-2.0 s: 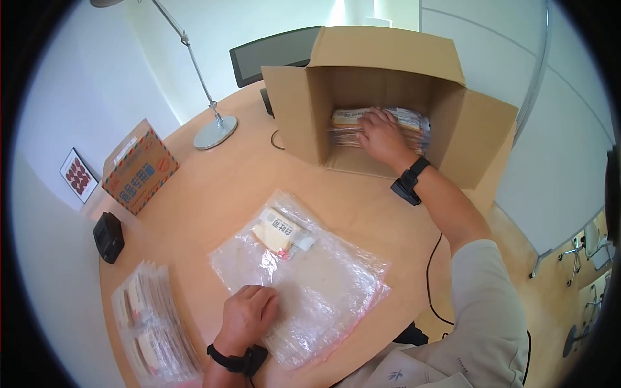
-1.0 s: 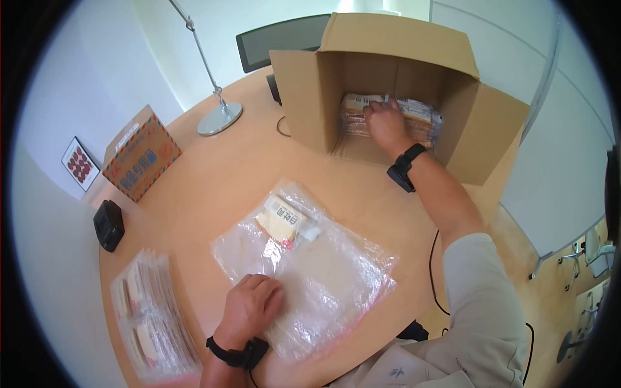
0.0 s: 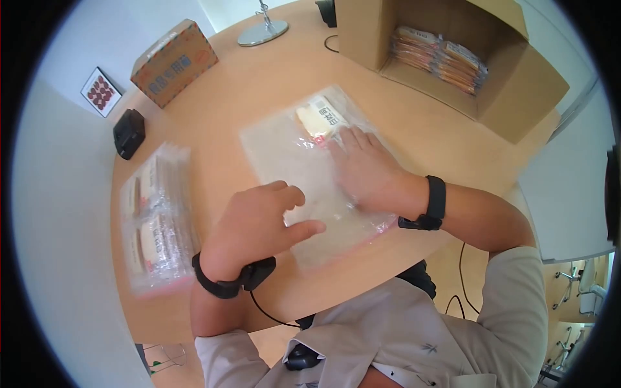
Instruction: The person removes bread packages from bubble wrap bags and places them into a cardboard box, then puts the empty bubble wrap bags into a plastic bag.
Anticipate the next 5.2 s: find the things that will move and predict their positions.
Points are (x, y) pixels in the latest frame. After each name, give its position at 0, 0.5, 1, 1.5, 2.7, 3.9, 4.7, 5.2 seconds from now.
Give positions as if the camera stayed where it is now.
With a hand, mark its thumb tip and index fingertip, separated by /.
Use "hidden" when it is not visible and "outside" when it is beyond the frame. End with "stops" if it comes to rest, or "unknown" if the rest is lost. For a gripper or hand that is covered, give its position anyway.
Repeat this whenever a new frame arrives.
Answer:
wrapped bread slice: (320, 118) (326, 122) (383, 228) (464, 170) (422, 29) (429, 40) hidden hidden
clear bubble wrap bag with pink edge: (148, 215) (148, 215) (148, 215) (148, 215) (148, 215) (148, 215) (157, 233) (154, 236)
wrapped bread slice: (135, 252) (135, 252) (135, 252) (135, 252) (135, 252) (135, 252) (135, 252) (152, 267)
wrapped bread slice: (153, 244) (153, 244) (153, 244) (153, 244) (153, 244) (153, 244) (153, 244) (171, 258)
left hand: (304, 218)/(295, 208) (292, 128)/(286, 121) (317, 139)/(297, 108) (361, 111)/(356, 102) (281, 218)/(291, 214) (269, 254)/(265, 241) (122, 292)/(126, 298) (116, 306)/(122, 310)
right hand: (345, 173)/(338, 144) (342, 187)/(344, 155) (412, 275)/(406, 254) (510, 160)/(501, 162) (421, 24)/(416, 25) (452, 47)/(452, 47) (395, 201)/(375, 169) (158, 199)/(169, 204)

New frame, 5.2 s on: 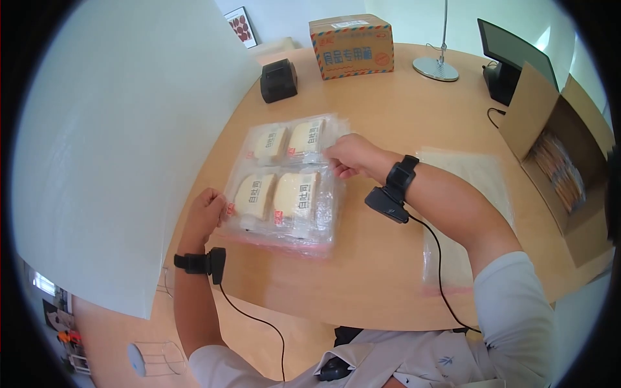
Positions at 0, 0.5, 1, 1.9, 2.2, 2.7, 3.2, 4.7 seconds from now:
clear bubble wrap bag with pink edge: (284, 175) (295, 177) (312, 179) (340, 195) (338, 192) (312, 181) stops
wrapped bread slice: (254, 196) (263, 196) (258, 194) (311, 220) (311, 212) (311, 212) (319, 206) (320, 201)
wrapped bread slice: (296, 196) (309, 198) (310, 206) (355, 222) stops
wrapped bread slice: (269, 143) (274, 144) (280, 144) (310, 152) stops
wrapped bread slice: (308, 138) (316, 138) (338, 131) (357, 151) stops
left hand: (223, 197)/(224, 204) (238, 196)/(239, 199) (225, 193)/(230, 193) (274, 176)/(278, 167) (267, 170)/(268, 153) (267, 221)/(273, 214) (270, 207)/(272, 200) (286, 184)/(300, 176)
right hand: (324, 152)/(328, 161) (335, 150)/(334, 151) (348, 139)/(349, 130) (385, 188)/(390, 181) (384, 181)/(389, 176) (281, 290)/(281, 276) (284, 252)/(296, 221) (293, 213)/(300, 225)

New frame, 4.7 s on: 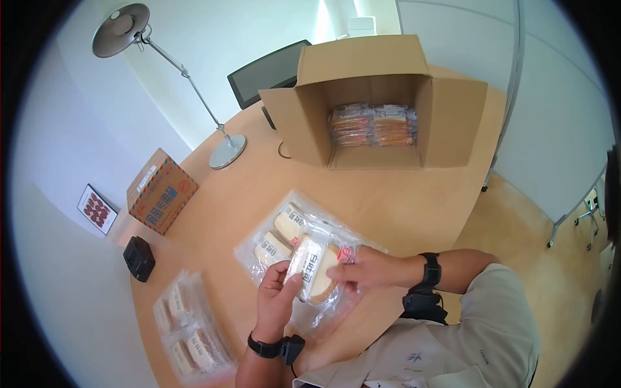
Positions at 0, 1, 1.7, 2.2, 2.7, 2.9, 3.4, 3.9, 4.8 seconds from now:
clear bubble wrap bag with pink edge: (303, 254) (303, 254) (303, 254) (309, 261) (314, 262) stops
wrapped bread slice: (316, 267) (347, 115) (347, 115) (347, 115) (347, 115) (347, 115) hidden hidden hidden
wrapped bread slice: (341, 258) (341, 258) (341, 258) (341, 258) (375, 299) (393, 297) (363, 105) (345, 109) (342, 114)
left hand: (293, 274)/(293, 263) (308, 289)/(307, 281) (333, 306)/(325, 298) (316, 287)/(310, 289) (318, 291)/(314, 290) (319, 290)/(315, 289) (318, 292)/(316, 290) (316, 290)/(314, 287) (328, 302)/(317, 286)
right hand: (328, 276)/(333, 282) (339, 132)/(344, 144) (361, 198)/(358, 200) (365, 320)/(353, 313) (402, 313)/(381, 297) (419, 299)/(401, 294) (376, 96)/(376, 98) (352, 112)/(357, 97) (344, 116)/(346, 108)

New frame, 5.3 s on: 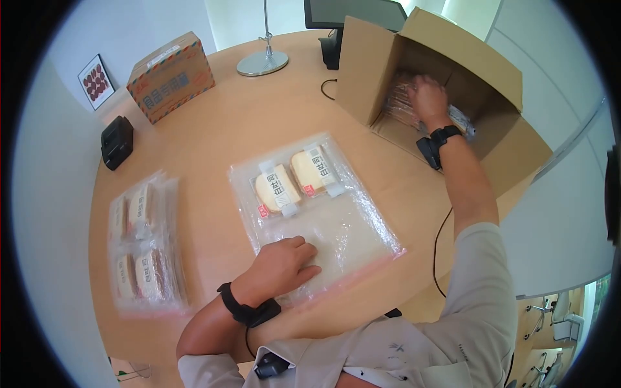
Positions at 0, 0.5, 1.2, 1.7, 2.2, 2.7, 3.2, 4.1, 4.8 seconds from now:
clear bubble wrap bag with pink edge: (312, 215) (312, 215) (312, 215) (312, 215) (312, 215) (312, 223) (311, 222) (304, 219) (332, 221)
wrapped bread slice: (278, 189) (278, 189) (278, 189) (278, 189) (278, 189) (278, 189) (278, 189) (277, 190) (403, 253)
left hand: (315, 270)/(311, 257) (312, 264)/(310, 256) (315, 272)/(312, 257) (305, 275)/(296, 253) (296, 280)/(290, 273) (296, 295)/(286, 280) (310, 282)/(299, 270) (270, 221)/(256, 204) (288, 229)/(278, 205)
right hand: (408, 89)/(415, 84) (413, 83)/(418, 83) (443, 94)/(446, 94) (431, 130)/(429, 124) (368, 305)/(363, 295) (368, 300)/(360, 290) (361, 288)/(349, 266) (291, 227)/(291, 218) (453, 257)/(449, 248)

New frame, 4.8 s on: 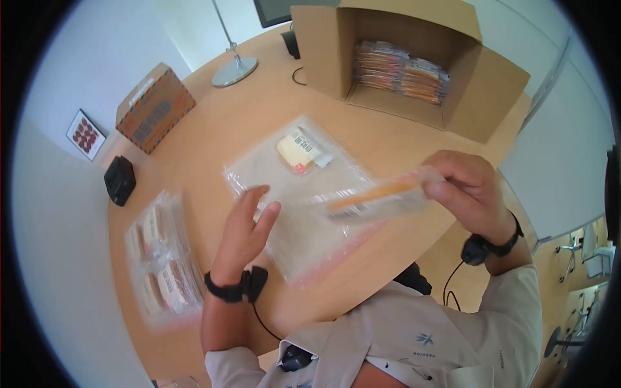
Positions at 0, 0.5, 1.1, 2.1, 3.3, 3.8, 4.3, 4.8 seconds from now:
wrapped bread slice: (374, 199) (297, 223) (394, 88) (428, 68) (431, 63) stops
wrapped bread slice: (301, 150) (301, 150) (301, 150) (301, 150) (301, 150) (301, 150) (299, 148) (325, 179)
left hand: (276, 207)/(265, 189) (243, 208)/(286, 195) (294, 218)/(302, 208) (326, 242)/(325, 223) (297, 217)/(296, 211) (304, 219)/(305, 214) (282, 181)/(274, 163) (287, 171)/(276, 156)
right hand: (430, 192)/(422, 184) (350, 205)/(340, 204) (397, 105)/(390, 106) (422, 74)/(416, 79) (339, 243)/(332, 227) (324, 206)/(317, 186) (332, 190)/(329, 177) (360, 237)/(358, 217)

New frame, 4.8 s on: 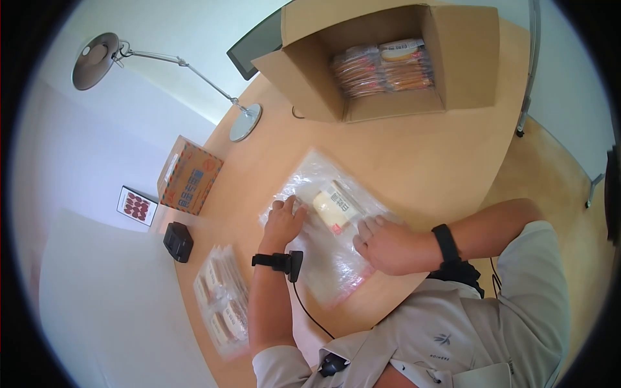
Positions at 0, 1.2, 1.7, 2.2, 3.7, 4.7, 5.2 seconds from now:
wrapped bread slice: (336, 207) (392, 219) (355, 174) (400, 43) (362, 80) stops
left hand: (303, 207)/(293, 196) (355, 225)/(354, 196) (318, 196)/(324, 182) (310, 251)/(314, 244) (255, 320)/(247, 312) (208, 350)/(211, 350) (194, 342)/(198, 337)
right hand: (374, 252)/(369, 235) (406, 205)/(389, 193) (364, 189)/(367, 202) (402, 52)/(399, 53) (375, 183)/(383, 180) (209, 263)/(215, 263) (204, 248)/(208, 249)

